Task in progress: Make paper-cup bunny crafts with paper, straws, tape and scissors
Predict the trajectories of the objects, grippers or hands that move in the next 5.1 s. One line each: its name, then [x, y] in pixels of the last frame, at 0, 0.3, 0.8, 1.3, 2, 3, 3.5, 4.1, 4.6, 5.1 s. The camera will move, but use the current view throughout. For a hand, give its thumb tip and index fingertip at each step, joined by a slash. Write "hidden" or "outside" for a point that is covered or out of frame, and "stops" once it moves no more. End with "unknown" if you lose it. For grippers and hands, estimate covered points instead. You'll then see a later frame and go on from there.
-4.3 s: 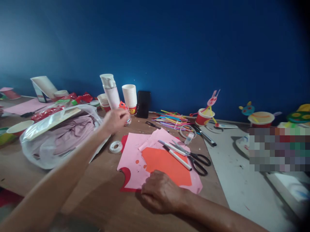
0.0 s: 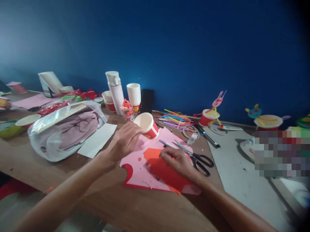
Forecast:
red paper cup with yellow emblem: [147, 126] [144, 140] [146, 158] [149, 162] [151, 156] [147, 154] [148, 155] stops
large black-handled scissors: [195, 157] [195, 157] [195, 157] [195, 157] [195, 157] [195, 157] [188, 154] [154, 141] [136, 146] [125, 163]
left hand: [139, 135]/[143, 134] [134, 151]/[143, 150] [136, 169]/[144, 169] [146, 178]/[150, 154] [152, 166]/[148, 137] [148, 163]/[143, 136] [149, 166]/[145, 139] [140, 147]/[146, 135] [148, 153]/[149, 154] [143, 149]/[144, 149]
right hand: [163, 155]/[162, 161] [174, 140]/[174, 146] [157, 172]/[156, 159] [157, 171]/[156, 158] [168, 153]/[163, 145] [191, 153]/[190, 151] [191, 152]/[191, 151] [176, 160]/[179, 159] [164, 169]/[159, 155] [161, 177]/[151, 165]

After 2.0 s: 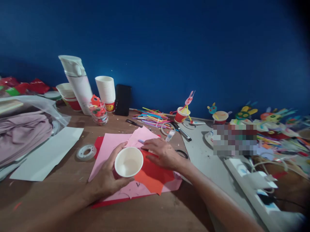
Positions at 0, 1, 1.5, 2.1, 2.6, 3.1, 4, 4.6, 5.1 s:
red paper cup with yellow emblem: [129, 163] [124, 162] [125, 163] [124, 170] [124, 170] [124, 170] [124, 170] [110, 178] [93, 168]
large black-handled scissors: [178, 153] [178, 153] [171, 156] [147, 159] [118, 178] [110, 190] [115, 183] outside [129, 190]
left hand: [130, 175]/[124, 142] [126, 172]/[119, 141] [128, 175]/[122, 143] [114, 158]/[121, 141] [124, 166]/[125, 167] [117, 161]/[119, 161] [113, 186]/[129, 190] [111, 167]/[116, 155] [106, 167]/[96, 152]
right hand: [148, 155]/[143, 148] [169, 151]/[169, 148] [169, 150]/[169, 149] [157, 165]/[160, 163] [144, 179]/[139, 164] [141, 188]/[129, 176] [142, 174]/[130, 168] [135, 205]/[117, 199] [147, 187]/[133, 178]

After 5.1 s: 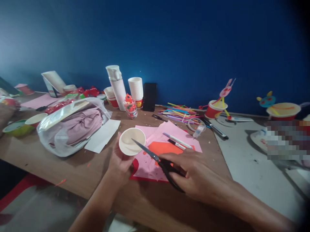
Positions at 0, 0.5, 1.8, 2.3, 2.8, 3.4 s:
red paper cup with yellow emblem: [132, 142] [151, 149] [157, 151] [150, 148] [144, 145] [148, 146]
large black-handled scissors: [158, 160] [164, 160] [164, 161] [161, 162] [156, 160] [158, 158]
left hand: [138, 147]/[131, 136] [139, 137]/[141, 136] [142, 139]/[144, 140] unknown
right hand: [172, 169]/[159, 160] [176, 168]/[172, 168] [174, 167]/[167, 164] [161, 169]/[156, 163] [158, 168]/[153, 161] [164, 165]/[158, 163]

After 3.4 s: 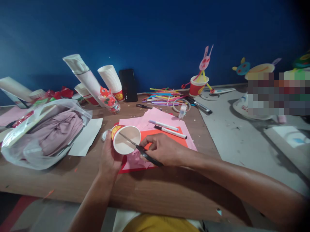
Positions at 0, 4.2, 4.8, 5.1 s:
right hand: [145, 154]/[140, 153] [141, 153]/[139, 154] [144, 156]/[136, 151] [147, 148]/[145, 146]

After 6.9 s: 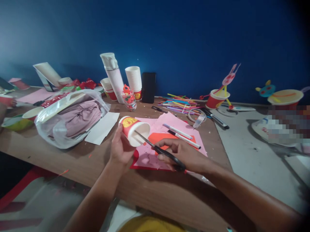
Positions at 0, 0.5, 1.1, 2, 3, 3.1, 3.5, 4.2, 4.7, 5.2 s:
red paper cup with yellow emblem: [135, 131] [132, 131] [154, 138] [141, 130] [142, 131] stops
large black-handled scissors: [157, 150] [170, 126] [166, 126] [167, 133] [159, 144] [158, 144] [156, 142] [156, 144] [158, 142] [156, 145]
left hand: [123, 125]/[130, 121] [123, 127]/[129, 121] [142, 135]/[149, 131] [136, 126]/[140, 126] [135, 127]/[139, 129] [135, 127]/[139, 130] [137, 127]/[140, 127] [137, 128]/[139, 126] [136, 129]/[139, 127] [138, 130]/[139, 125]
right hand: [157, 159]/[153, 152] [169, 135]/[165, 125] [167, 137]/[164, 125] [168, 142]/[162, 131] [163, 153]/[156, 145] [163, 152]/[156, 145] [166, 151]/[157, 143] [163, 153]/[155, 146] [159, 151]/[154, 146] [162, 153]/[156, 145]

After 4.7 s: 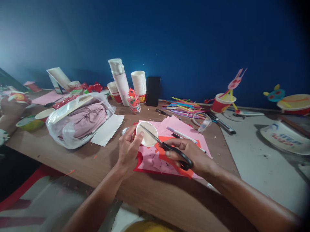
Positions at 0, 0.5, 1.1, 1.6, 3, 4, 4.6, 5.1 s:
red paper cup with yellow emblem: [147, 135] [148, 135] [148, 135] hidden [148, 136] hidden [162, 145] [171, 135]
large black-handled scissors: [163, 145] [161, 148] [160, 147] [162, 146] [161, 149] [188, 120] [172, 131] [182, 123]
right hand: [164, 154]/[158, 149] [167, 157]/[160, 149] [169, 155]/[162, 148] [160, 153]/[157, 147] [170, 155]/[153, 156] [185, 128]/[180, 119] [170, 140]/[168, 131] [180, 131]/[178, 121]

